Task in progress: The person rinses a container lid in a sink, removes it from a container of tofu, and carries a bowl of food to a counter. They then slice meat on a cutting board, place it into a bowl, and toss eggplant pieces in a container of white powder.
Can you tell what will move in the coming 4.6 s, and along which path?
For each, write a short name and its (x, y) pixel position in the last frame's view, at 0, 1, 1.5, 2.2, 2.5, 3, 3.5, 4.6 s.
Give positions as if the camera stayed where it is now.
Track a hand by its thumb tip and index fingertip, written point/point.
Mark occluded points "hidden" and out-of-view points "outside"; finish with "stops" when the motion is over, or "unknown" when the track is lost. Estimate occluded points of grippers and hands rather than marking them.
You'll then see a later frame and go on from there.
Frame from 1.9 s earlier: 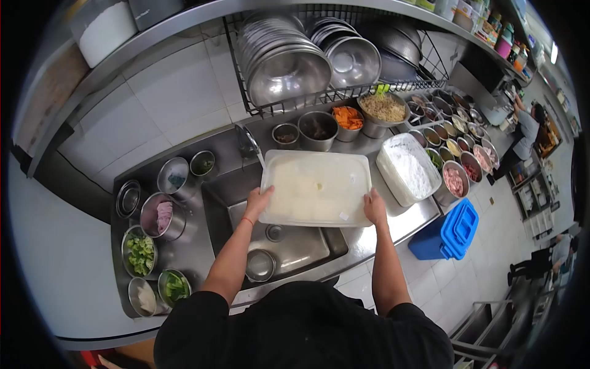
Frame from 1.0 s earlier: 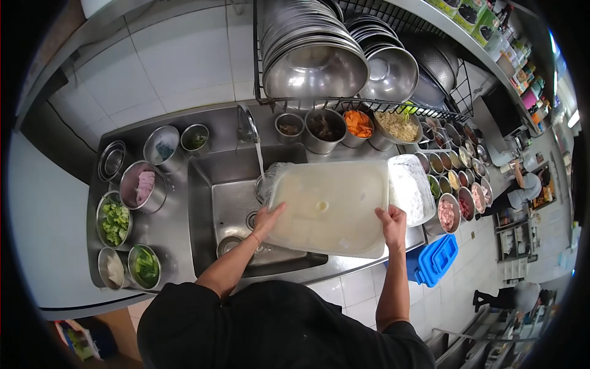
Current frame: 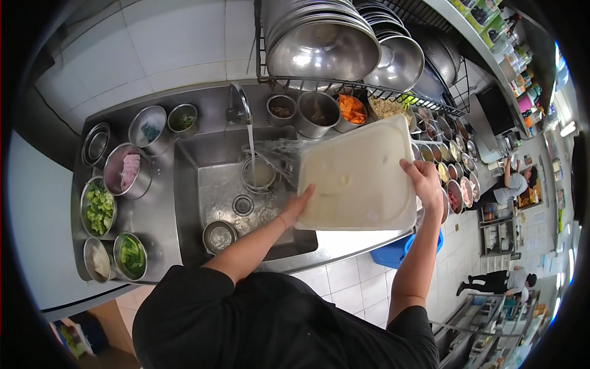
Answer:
translucent plastic lid: (355, 178) (346, 175) (349, 175) (345, 176) (336, 176) (344, 178) (302, 175) (318, 176)
plastic container of tofu: (357, 182) (350, 180) (353, 180) (350, 180) (343, 181) (345, 181) (299, 178) (296, 173)
left hand: (312, 186)/(313, 193) (312, 186)/(296, 192) (315, 184)/(299, 180) (313, 188)/(304, 184) (309, 188)/(302, 185) (293, 182)/(288, 171) (245, 154)/(238, 148) (241, 172)/(251, 159)
right hand: (402, 162)/(415, 182) (387, 162)/(400, 173) (385, 167)/(398, 171) (375, 170)/(389, 170) (361, 169)/(376, 169) (402, 180)/(406, 187) (348, 194)/(348, 201) (306, 175)/(311, 171)

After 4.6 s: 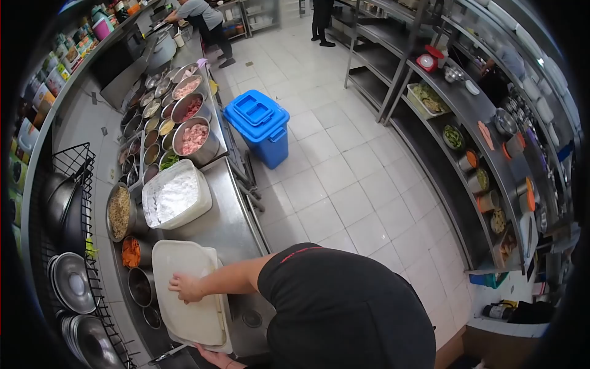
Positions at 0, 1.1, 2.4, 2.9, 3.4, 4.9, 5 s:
left hand: (210, 347)/(197, 341) (203, 345)/(196, 338) (193, 339)/(201, 336) stops
right hand: (189, 304)/(185, 297) (200, 259)/(193, 252) (190, 256)/(180, 250) (190, 256)/(180, 250) unknown

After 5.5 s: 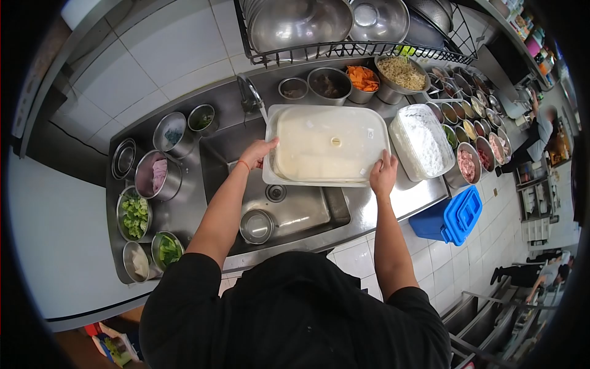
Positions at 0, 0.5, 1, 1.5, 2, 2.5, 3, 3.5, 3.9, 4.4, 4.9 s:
translucent plastic lid: (333, 143) (332, 143) (340, 145) (347, 147) (331, 148) (324, 146) (331, 145) stops
plastic container of tofu: (327, 147) (327, 146) (332, 147) (340, 150) (325, 148) (319, 148) (325, 147) stops
metal faucet handle: (249, 105) (249, 105) (249, 105) (250, 118) (249, 106) stops
left hand: (279, 138)/(278, 150) (279, 138)/(277, 149) (284, 142)/(282, 152) (288, 153)/(286, 160) (275, 135)/(277, 140) (268, 138)/(270, 145) (274, 141)/(277, 151) stops
right hand: (381, 161)/(386, 150) (380, 161)/(385, 150) (283, 114)/(281, 112) (249, 117)/(248, 120) (378, 160)/(396, 151) (378, 157)/(386, 158) (387, 155)/(388, 158) stops

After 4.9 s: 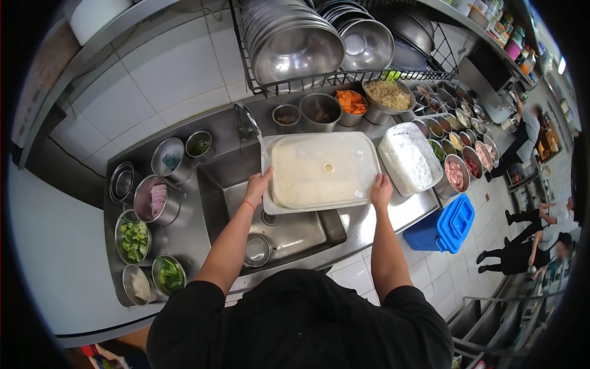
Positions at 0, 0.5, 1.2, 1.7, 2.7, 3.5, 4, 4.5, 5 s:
translucent plastic lid: (326, 169) (327, 169) (357, 171) (376, 224) (416, 290) (424, 296) (420, 288) stops
right hand: (380, 173)/(378, 176) (382, 172)/(382, 175) (406, 200)/(401, 197) (407, 258)/(401, 256) (396, 288)/(387, 279) stops

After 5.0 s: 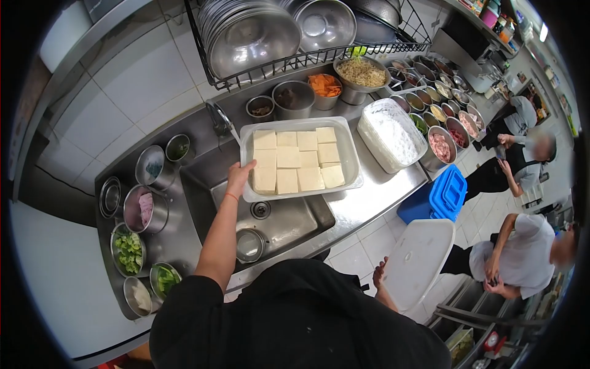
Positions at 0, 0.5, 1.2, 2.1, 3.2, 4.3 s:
translucent plastic lid: (419, 262) (419, 272) (417, 268) (417, 265) (421, 258) (300, 164)
right hand: (396, 265)/(387, 257) (395, 270)/(385, 262) (396, 269)/(386, 261) (394, 266)/(386, 259) (401, 253)/(391, 245) (356, 168)/(359, 166)

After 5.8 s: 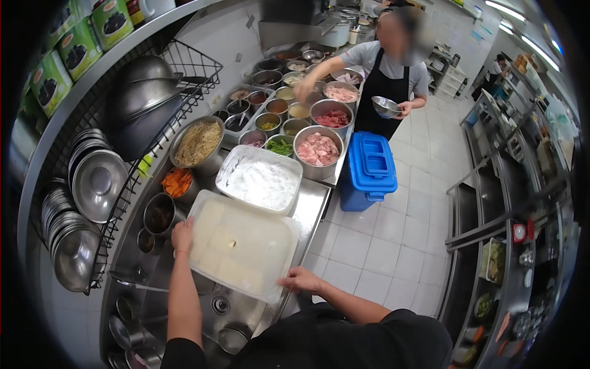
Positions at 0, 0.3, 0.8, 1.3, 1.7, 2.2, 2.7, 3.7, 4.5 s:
left hand: (191, 217)/(187, 226) (160, 259)/(162, 257) (140, 265)/(145, 271) (128, 255)/(137, 261) (205, 276)/(208, 276) (250, 303)/(237, 305) (352, 284)/(340, 282) (427, 205)/(413, 208) (446, 245)/(440, 243)
right hand: (278, 281)/(286, 285) (278, 280)/(284, 284) (278, 280)/(285, 286) (278, 279)/(283, 283) (279, 278)/(283, 285) (361, 268)/(364, 271) (401, 290)/(401, 291) (435, 272)/(432, 277) (472, 275)/(469, 277)

